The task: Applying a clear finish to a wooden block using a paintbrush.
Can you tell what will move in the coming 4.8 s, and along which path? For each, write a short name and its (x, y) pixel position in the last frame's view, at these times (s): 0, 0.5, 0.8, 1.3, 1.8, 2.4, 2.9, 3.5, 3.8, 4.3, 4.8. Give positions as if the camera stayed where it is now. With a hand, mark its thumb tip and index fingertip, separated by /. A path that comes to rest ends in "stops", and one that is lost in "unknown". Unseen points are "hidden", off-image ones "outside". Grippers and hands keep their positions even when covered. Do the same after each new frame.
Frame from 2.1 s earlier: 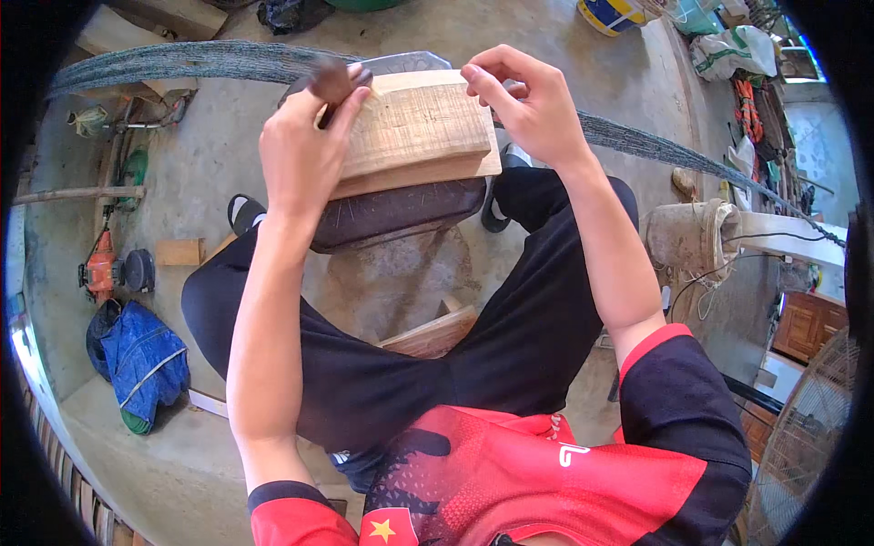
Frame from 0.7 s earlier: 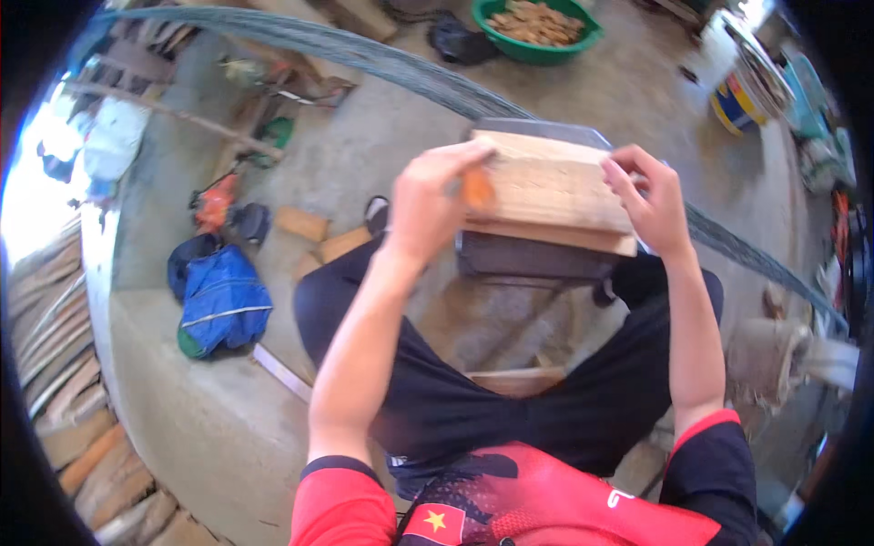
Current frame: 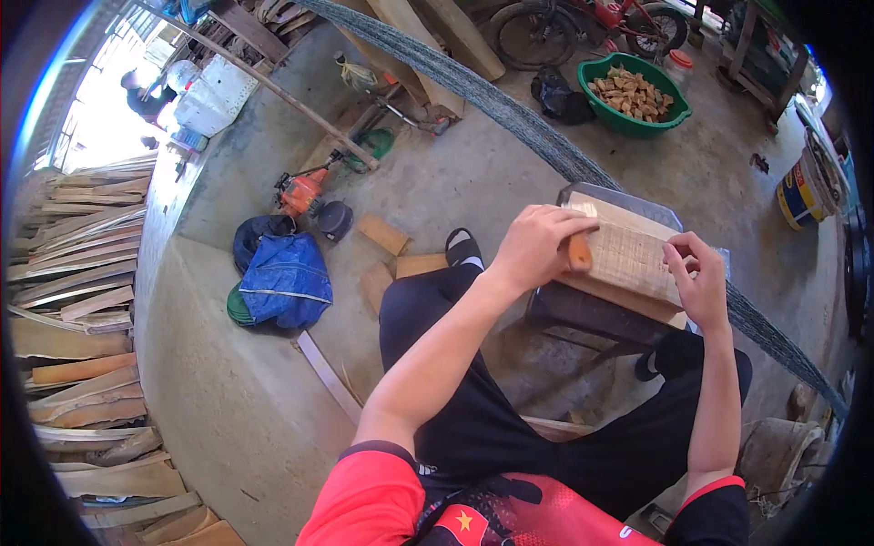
wooden-handled paintbrush: (579, 243) (586, 223) (631, 292) (626, 254) (598, 204) (626, 242) (654, 304) (638, 298) (621, 230) (651, 306) (617, 243)
rectangular wooden block: (621, 255) (620, 259) (622, 261) (626, 259) (628, 259) (621, 256) (627, 257) (617, 257) (611, 260) (597, 255) (594, 258)
left hand: (576, 243)/(592, 221) (592, 238)/(601, 219) (616, 290)/(638, 272) (615, 246)/(629, 223) (609, 221)/(602, 213) (637, 262)/(638, 246) (642, 305)/(657, 288) (632, 295)/(658, 278) (628, 249)/(626, 232) (639, 306)/(663, 287) (611, 241)/(622, 220)
right hand: (668, 249)/(669, 251) (665, 256)/(666, 257) (668, 258)/(669, 258) (675, 255)/(674, 258) (679, 255)/(678, 261) (664, 250)/(664, 251) (678, 247)/(679, 247) (659, 312)/(673, 235) (648, 316)/(662, 243) (637, 300)/(654, 234) (633, 308)/(648, 230)

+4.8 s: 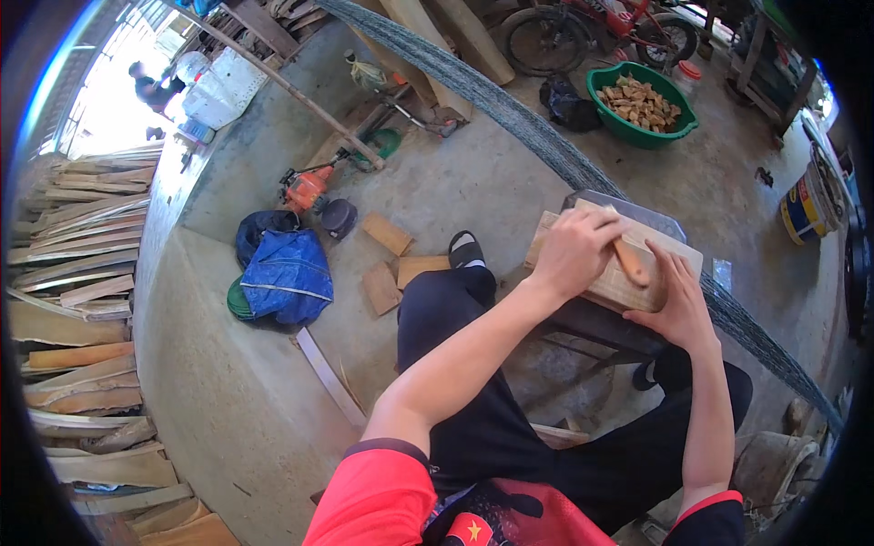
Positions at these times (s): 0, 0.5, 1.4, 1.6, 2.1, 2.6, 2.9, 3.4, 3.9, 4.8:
wooden-handled paintbrush: (621, 251) (603, 219) (615, 244) (649, 302) (611, 239) (604, 221) (652, 277) (631, 273) (617, 250) (642, 264)
left hand: (616, 249)/(627, 229) (618, 237)/(606, 237) (607, 246)/(616, 229) (639, 305)/(647, 295) (607, 245)/(616, 224) (601, 235)/(611, 213) (644, 300)/(652, 285) (630, 276)/(640, 260) (620, 259)/(627, 242) (638, 290)/(627, 277)

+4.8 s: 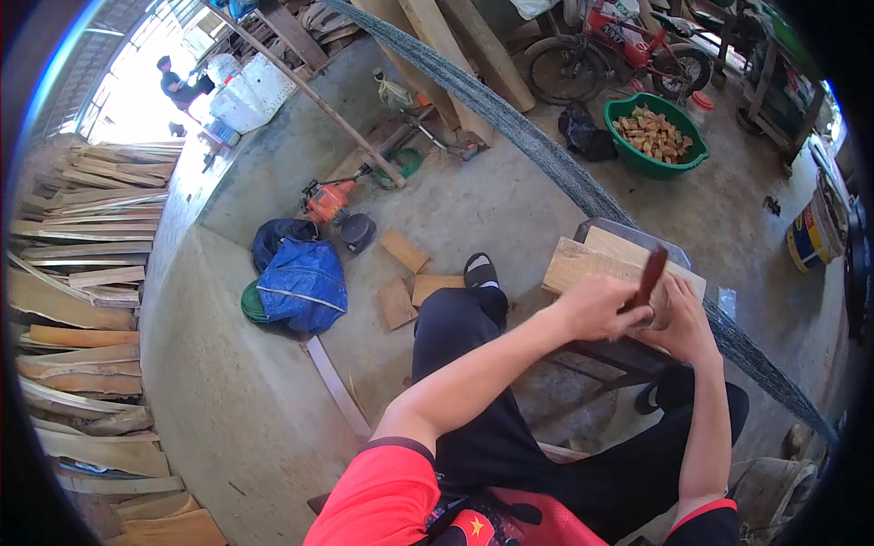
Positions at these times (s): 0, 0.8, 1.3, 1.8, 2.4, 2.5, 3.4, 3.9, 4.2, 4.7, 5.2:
wooden-handled paintbrush: (647, 287) (607, 241) (645, 289) (629, 311) (617, 297) (640, 316) (659, 292) (667, 320) (632, 247) (630, 247) (661, 291)
left hand: (642, 311)/(633, 299) (619, 262)/(608, 255) (645, 312)/(646, 300) (625, 308)/(635, 291) (615, 288)/(633, 274) (629, 317)/(646, 302) (661, 315)/(663, 301) (664, 336)/(665, 321) (642, 266)/(638, 255) (633, 270)/(628, 265) (659, 311)/(655, 301)
right hand: (642, 336)/(659, 267) (641, 338)/(658, 264) (644, 335)/(658, 265) (643, 337)/(657, 264) (641, 338)/(656, 265) (642, 336)/(658, 265) (656, 353)/(678, 282) stops

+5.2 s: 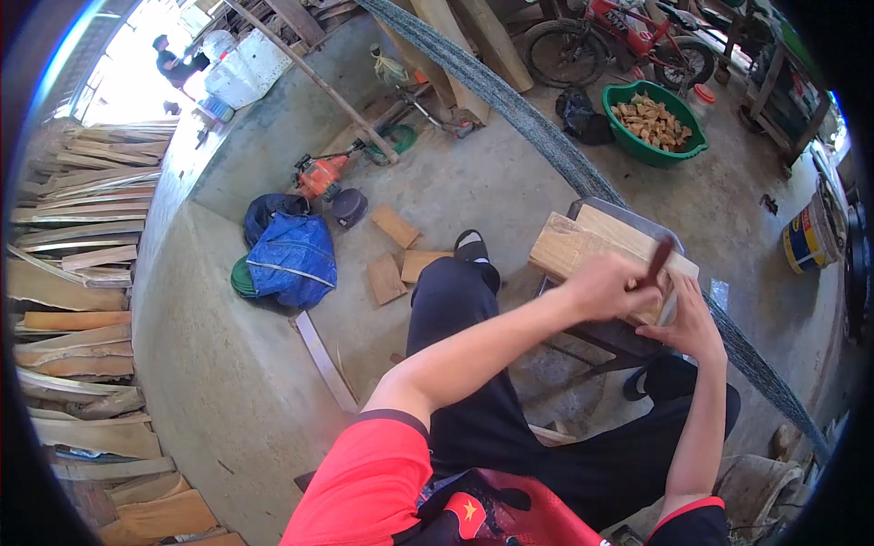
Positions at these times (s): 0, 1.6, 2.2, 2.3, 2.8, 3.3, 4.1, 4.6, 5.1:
wooden-handled paintbrush: (653, 273) (656, 310) (651, 306) (664, 326) (608, 228) (538, 182) (580, 228) (588, 239) (590, 230)
rectangular wooden block: (601, 263) (601, 264) (600, 264) (605, 264) (620, 273) (613, 252) (627, 259) (621, 259) (608, 260)
left hand: (650, 294)/(646, 284) (637, 293)/(656, 274) (646, 305)/(666, 289) (657, 322)/(673, 308) (610, 234)/(616, 215) (556, 187)/(550, 173) (601, 237)/(605, 221) (594, 239)/(610, 221) (606, 249)/(606, 238)
right hand: (643, 335)/(670, 266) (647, 335)/(671, 267) (647, 335)/(674, 271) (647, 336)/(671, 270) (654, 335)/(681, 272) (658, 310)/(683, 249) (653, 301)/(677, 267) (659, 298)/(678, 270) (660, 296)/(678, 270)

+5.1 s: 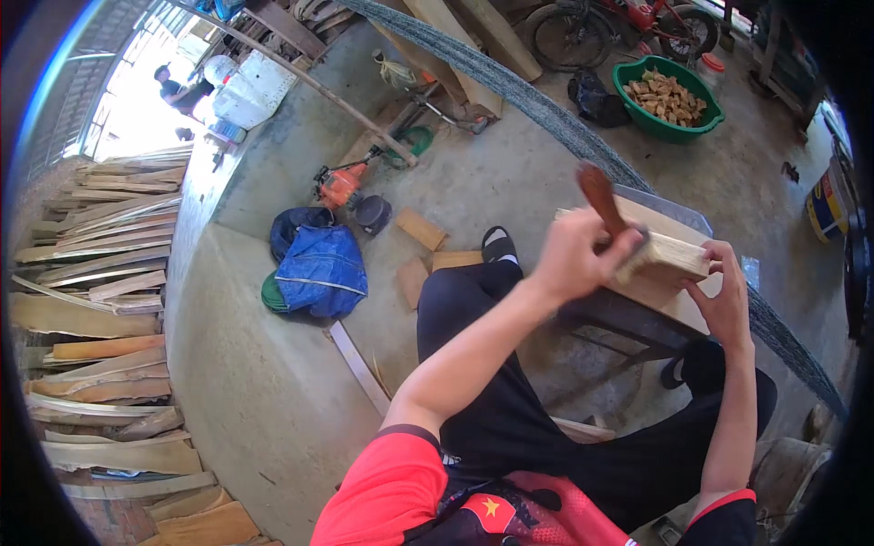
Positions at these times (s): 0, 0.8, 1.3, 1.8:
wooden-handled paintbrush: (613, 221) (677, 296) (566, 175) (667, 264)
left hand: (631, 240)/(631, 228) (680, 296)/(695, 273) (587, 178)/(580, 162) (676, 277)/(689, 250)

